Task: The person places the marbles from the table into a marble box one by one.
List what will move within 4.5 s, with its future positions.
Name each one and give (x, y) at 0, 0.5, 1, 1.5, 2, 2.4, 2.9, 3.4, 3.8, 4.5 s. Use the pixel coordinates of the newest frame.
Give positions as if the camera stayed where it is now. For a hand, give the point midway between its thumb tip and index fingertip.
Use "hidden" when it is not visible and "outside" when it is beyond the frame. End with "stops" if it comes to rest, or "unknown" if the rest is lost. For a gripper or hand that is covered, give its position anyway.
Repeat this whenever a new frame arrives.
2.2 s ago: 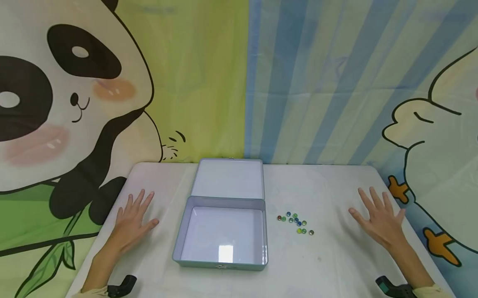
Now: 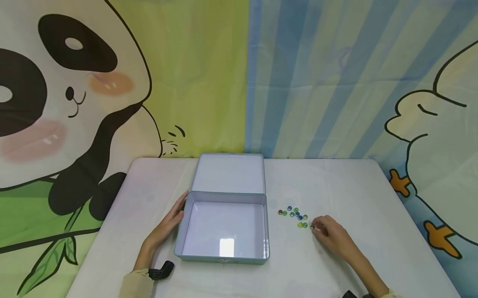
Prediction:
dark clear glass marble: (313, 227) (313, 227) (315, 224) (292, 215) (254, 212) (222, 206) (192, 210) hidden hidden (188, 221)
right hand: (312, 230) (312, 230) (314, 228) (291, 220) (254, 216) (224, 210) (196, 213) (195, 214) (193, 214) (216, 224)

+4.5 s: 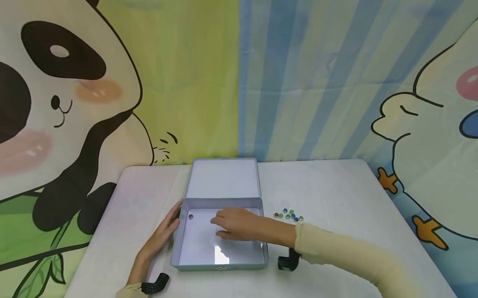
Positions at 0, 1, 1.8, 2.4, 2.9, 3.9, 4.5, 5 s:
pale yellowish clear marble: (301, 219) (301, 219) (301, 218) (301, 218) (298, 202) (209, 203) (191, 220) (191, 221)
right hand: (213, 231) (313, 225) (300, 221) (300, 220) (297, 206) (208, 208) (191, 225) (190, 228)

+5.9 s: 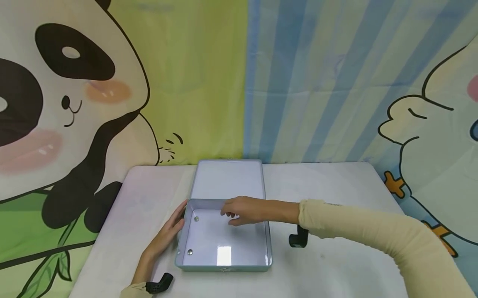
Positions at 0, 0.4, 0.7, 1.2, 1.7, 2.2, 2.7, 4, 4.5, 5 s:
green glass marble: (306, 229) (306, 229) (306, 229) (306, 229) (305, 227) (307, 225) (305, 217) (200, 221) hidden hidden
right hand: (224, 222) (268, 220) (295, 222) (309, 231) (304, 231) (307, 227) (303, 222) (199, 225) (193, 227) (194, 226)

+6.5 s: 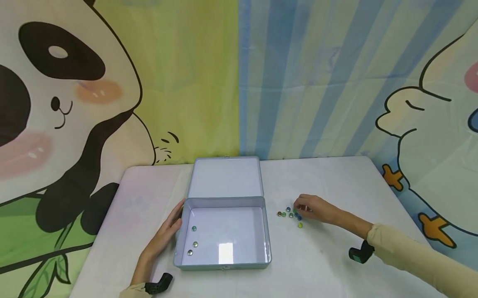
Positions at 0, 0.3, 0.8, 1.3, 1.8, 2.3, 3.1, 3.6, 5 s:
green glass marble: (295, 209) (294, 209) (292, 207) (281, 197) (237, 203) (206, 219) (197, 228) (189, 236) (189, 236)
right hand: (295, 213) (293, 211) (291, 211) (279, 200) (236, 209) (204, 223) (191, 226) (206, 221) (300, 220)

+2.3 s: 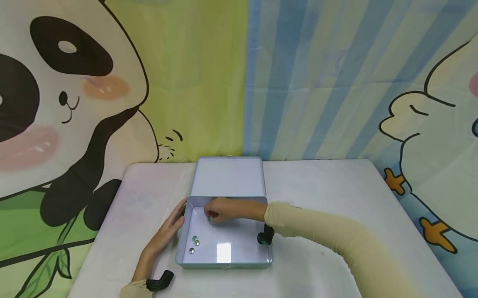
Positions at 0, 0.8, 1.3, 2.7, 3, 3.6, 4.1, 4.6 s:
green glass marble: (210, 218) (202, 226) (195, 233) stops
deep blue glass marble: (301, 219) (301, 219) (301, 219) (301, 219) (301, 218) (302, 217) (295, 206) (262, 199)
right hand: (207, 221) (193, 224) (209, 220) (303, 221) (300, 222) (301, 220) (294, 211) (261, 203)

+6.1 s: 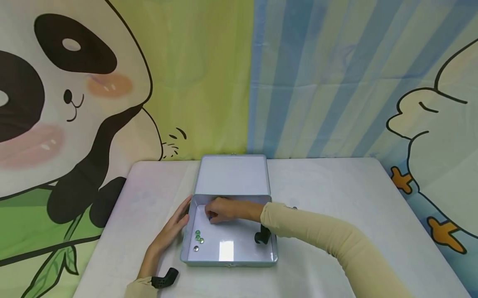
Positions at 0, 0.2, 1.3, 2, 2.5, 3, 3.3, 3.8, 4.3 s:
deep blue glass marble: (211, 219) (211, 218) (203, 231) stops
yellow-green glass marble: (306, 225) (306, 225) (306, 225) (306, 224) (306, 224) (306, 224) (305, 224) (289, 209) (236, 200)
right hand: (207, 222) (209, 223) (310, 223) (305, 227) (305, 227) (305, 227) (305, 227) (287, 212) (234, 205)

